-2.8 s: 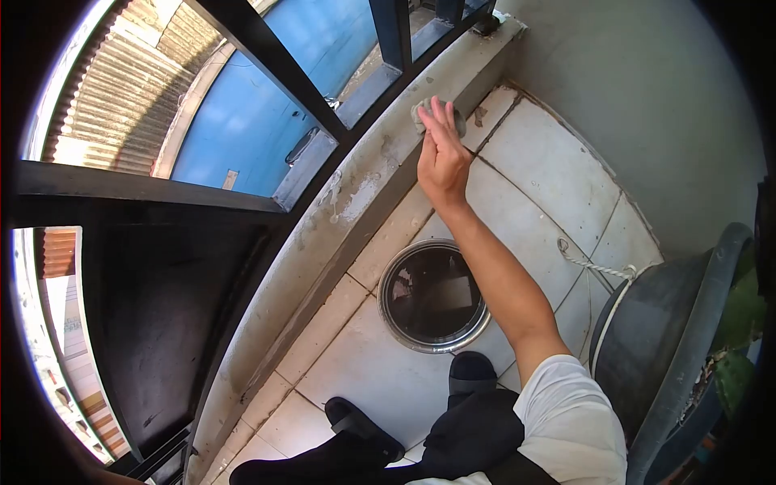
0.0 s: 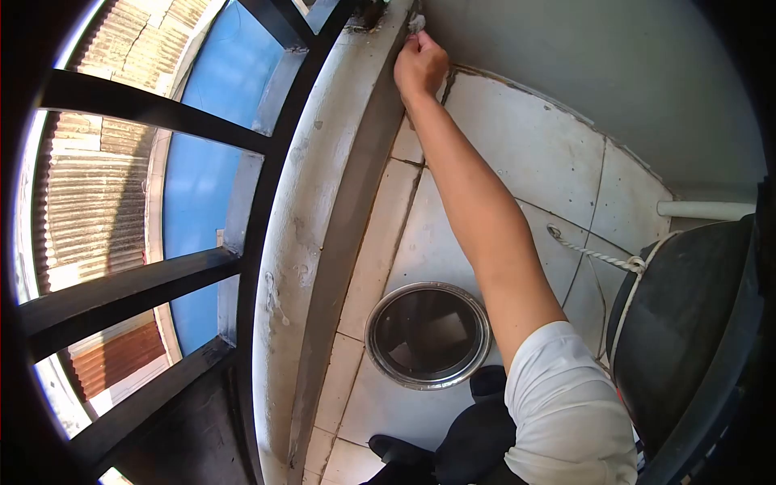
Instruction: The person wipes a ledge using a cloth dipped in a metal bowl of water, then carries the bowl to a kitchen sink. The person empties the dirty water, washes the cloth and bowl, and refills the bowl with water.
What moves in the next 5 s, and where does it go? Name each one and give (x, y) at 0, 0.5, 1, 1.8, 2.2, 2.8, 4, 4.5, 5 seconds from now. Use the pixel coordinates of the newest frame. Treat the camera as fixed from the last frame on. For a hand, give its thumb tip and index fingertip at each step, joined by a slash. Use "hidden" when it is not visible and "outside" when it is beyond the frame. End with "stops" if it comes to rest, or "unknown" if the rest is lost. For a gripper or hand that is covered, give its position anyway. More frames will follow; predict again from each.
grey cloth: hidden hidden (418, 68) (382, 155) (387, 142) (394, 125) (340, 264) (372, 303) (398, 332)

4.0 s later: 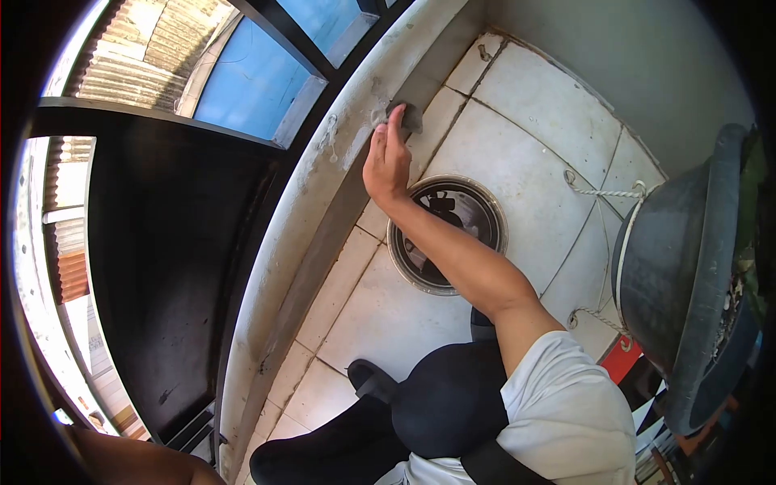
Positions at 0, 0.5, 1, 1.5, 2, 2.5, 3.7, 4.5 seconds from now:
grey cloth: (401, 119) (416, 166) (428, 209) (437, 246) (429, 256) (405, 288) (408, 296) (425, 297)

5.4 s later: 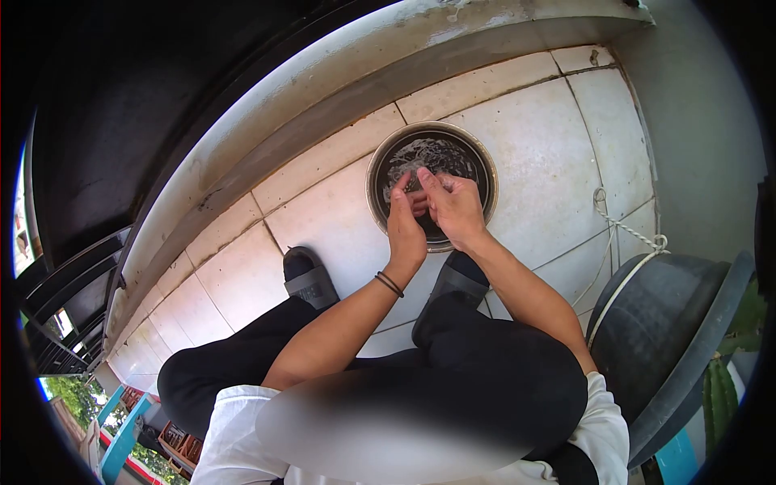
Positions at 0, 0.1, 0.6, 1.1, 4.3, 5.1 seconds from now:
grey cloth: (420, 189) (422, 194) hidden hidden (399, 94) (466, 252)
left hand: (398, 190)/(409, 174) (394, 188)/(417, 181) (405, 183)/(438, 186) (405, 180)/(438, 189) unknown
right hand: (424, 167)/(431, 201) (424, 167)/(426, 206) (398, 195)/(408, 221) (412, 192)/(419, 215) (406, 96)/(405, 96) (479, 226)/(476, 229)

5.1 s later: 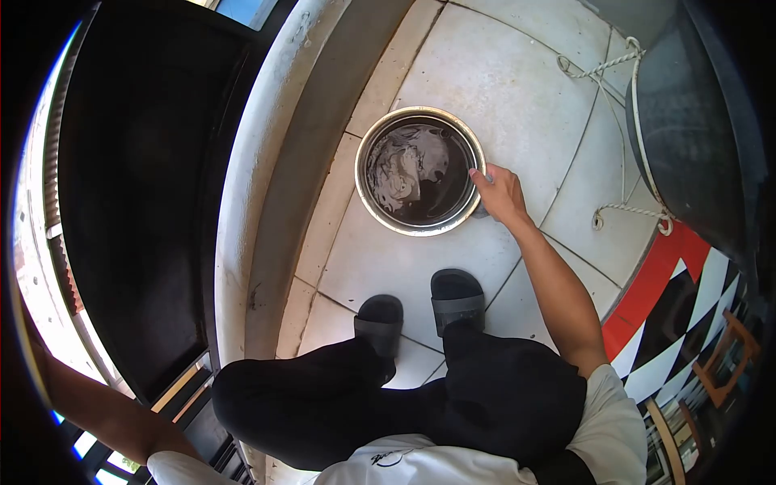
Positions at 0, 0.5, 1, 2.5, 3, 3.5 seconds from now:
grey cloth: (484, 201) (539, 220) (576, 240) hidden (345, 70) (326, 134)
round metal bowl: (420, 171) (480, 175) (527, 185) stops
right hand: (474, 171)/(478, 176) (533, 185)/(536, 191) (587, 204)/(596, 208) (321, 29)/(367, 4) (316, 90)/(355, 67) (301, 156)/(338, 123)

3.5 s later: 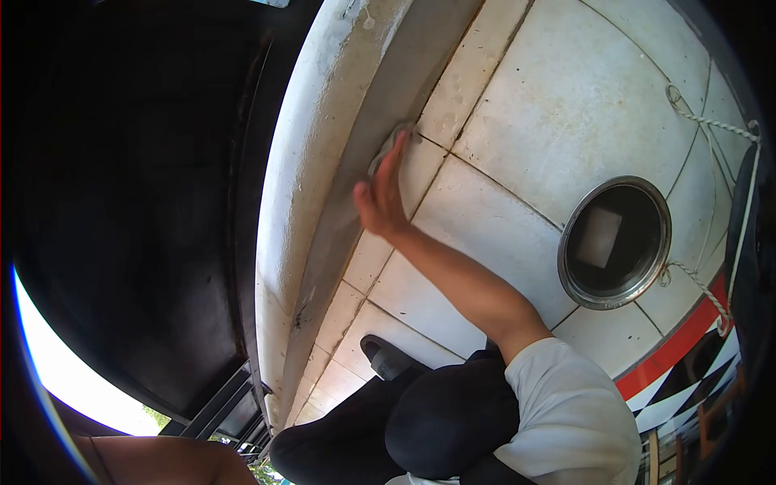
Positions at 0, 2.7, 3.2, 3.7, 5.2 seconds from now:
grey cloth: (393, 147) hidden (635, 383) hidden (649, 327)

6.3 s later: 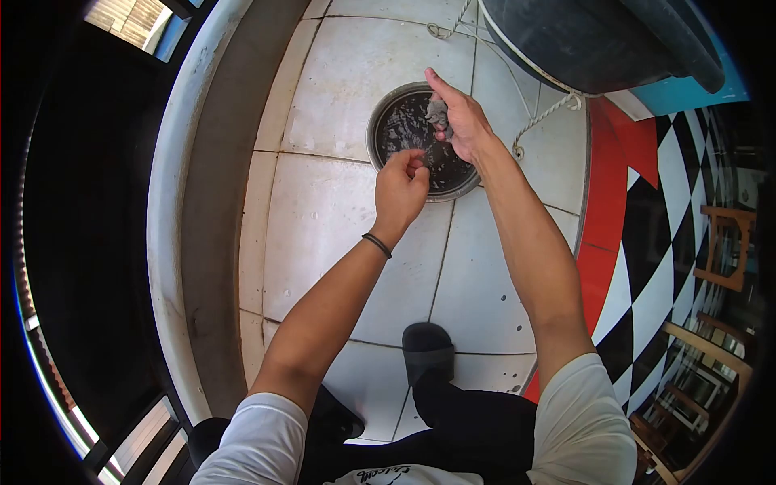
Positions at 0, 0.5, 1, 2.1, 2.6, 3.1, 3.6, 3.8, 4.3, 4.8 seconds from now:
grey cloth: (439, 115) (428, 126) hidden (421, 144) (421, 154) hidden hidden hidden hidden hidden
left hand: (423, 170)/(420, 153) (421, 179)/(418, 161) (413, 186)/(407, 164) (386, 160)/(364, 156) (383, 173)/(387, 158) unknown
right hand: (428, 81)/(425, 98) (406, 96)/(425, 114) (410, 73)/(438, 104) (475, 134)/(493, 131) (475, 177)/(474, 175) unknown

